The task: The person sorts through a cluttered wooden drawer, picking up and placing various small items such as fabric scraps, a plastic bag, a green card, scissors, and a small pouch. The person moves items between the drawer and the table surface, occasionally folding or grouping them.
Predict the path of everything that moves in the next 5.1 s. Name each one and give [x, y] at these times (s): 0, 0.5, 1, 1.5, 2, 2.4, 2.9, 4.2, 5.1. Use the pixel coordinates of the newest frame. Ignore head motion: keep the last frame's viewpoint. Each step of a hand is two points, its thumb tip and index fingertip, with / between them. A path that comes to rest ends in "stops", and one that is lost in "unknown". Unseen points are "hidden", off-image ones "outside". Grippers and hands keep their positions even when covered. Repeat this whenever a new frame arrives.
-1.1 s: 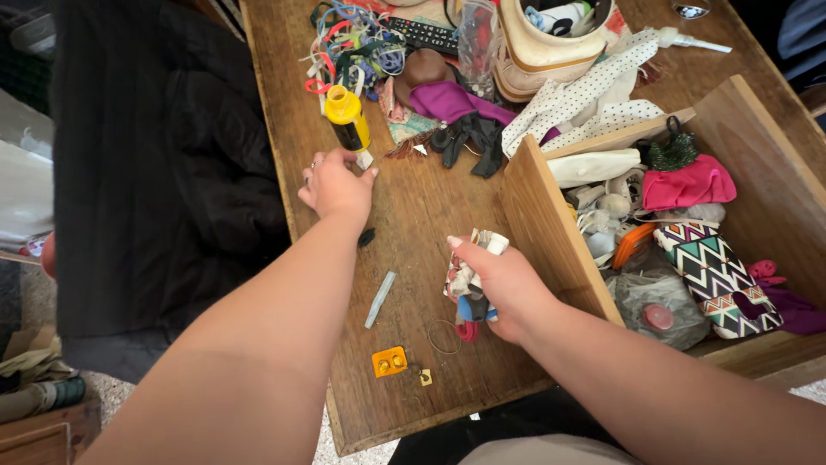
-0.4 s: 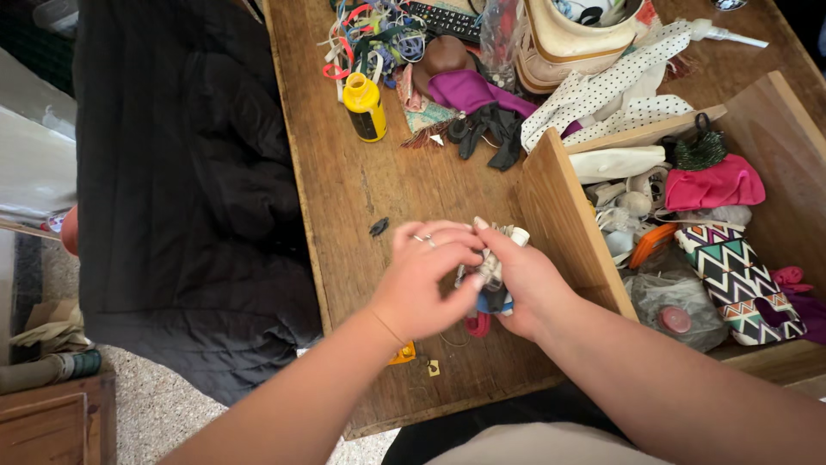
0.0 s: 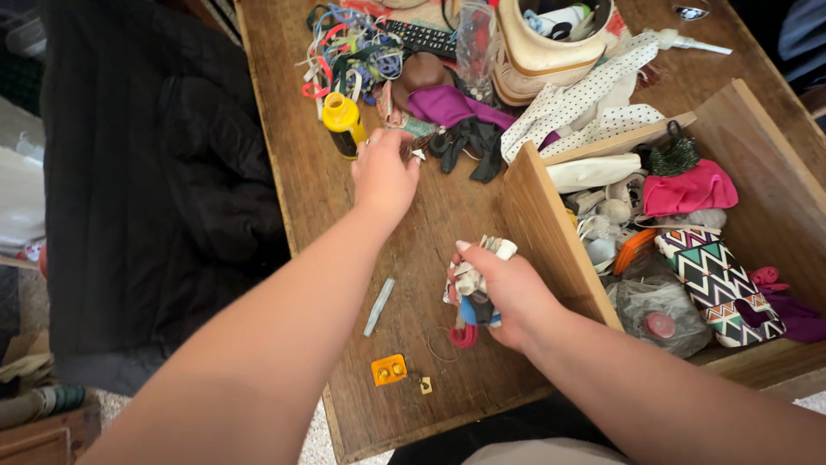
bunch of wrappers and scraps with red hook: [475, 287] [476, 282] [476, 297] [490, 322] [527, 396] [517, 405] [519, 428] [532, 449] [537, 449]
pale blue narrow strip: [379, 306] [379, 306] [379, 306] [384, 299] [389, 292] [435, 294] hidden hidden hidden
orange pill blister pack: [388, 369] [388, 369] [388, 369] [388, 369] [388, 369] [388, 369] [388, 369] [432, 366] [512, 424]
white foil blister pack: hidden hidden hidden [462, 278] [467, 294] stops
left hand: [415, 162]/[409, 142] [426, 169]/[416, 163] [451, 281]/[450, 272] [440, 360]/[438, 318] [382, 319]/[369, 299] [418, 319]/[413, 313] [496, 429]/[501, 412] [417, 381]/[412, 367] [437, 429]/[428, 385]
right hand: [463, 245]/[460, 261] [458, 242]/[465, 255] [458, 251]/[449, 265] [472, 277]/[468, 288] [498, 342]/[509, 348] [498, 352]/[501, 349] [503, 371]/[494, 380] [505, 407]/[503, 403] [518, 407]/[514, 401]

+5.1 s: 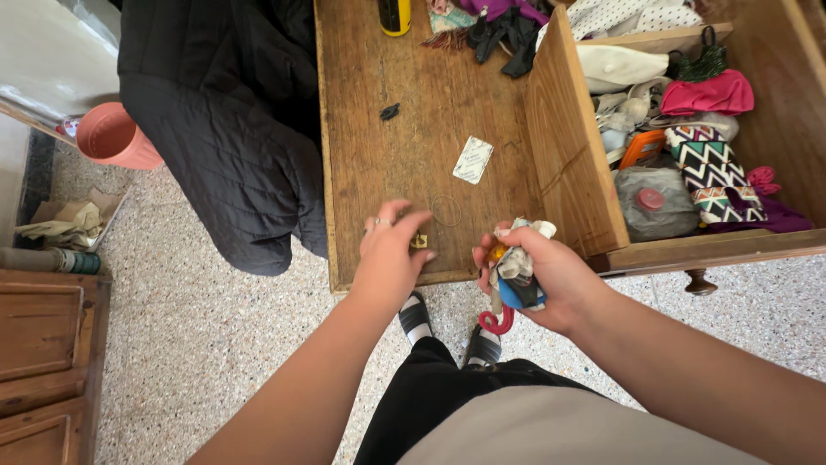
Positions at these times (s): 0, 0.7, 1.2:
left hand: [428, 259]/[426, 218] [413, 243]/[417, 237] [503, 236]/[500, 228]
right hand: [505, 236]/[503, 233] [499, 234]/[497, 233] [511, 213]/[487, 231]

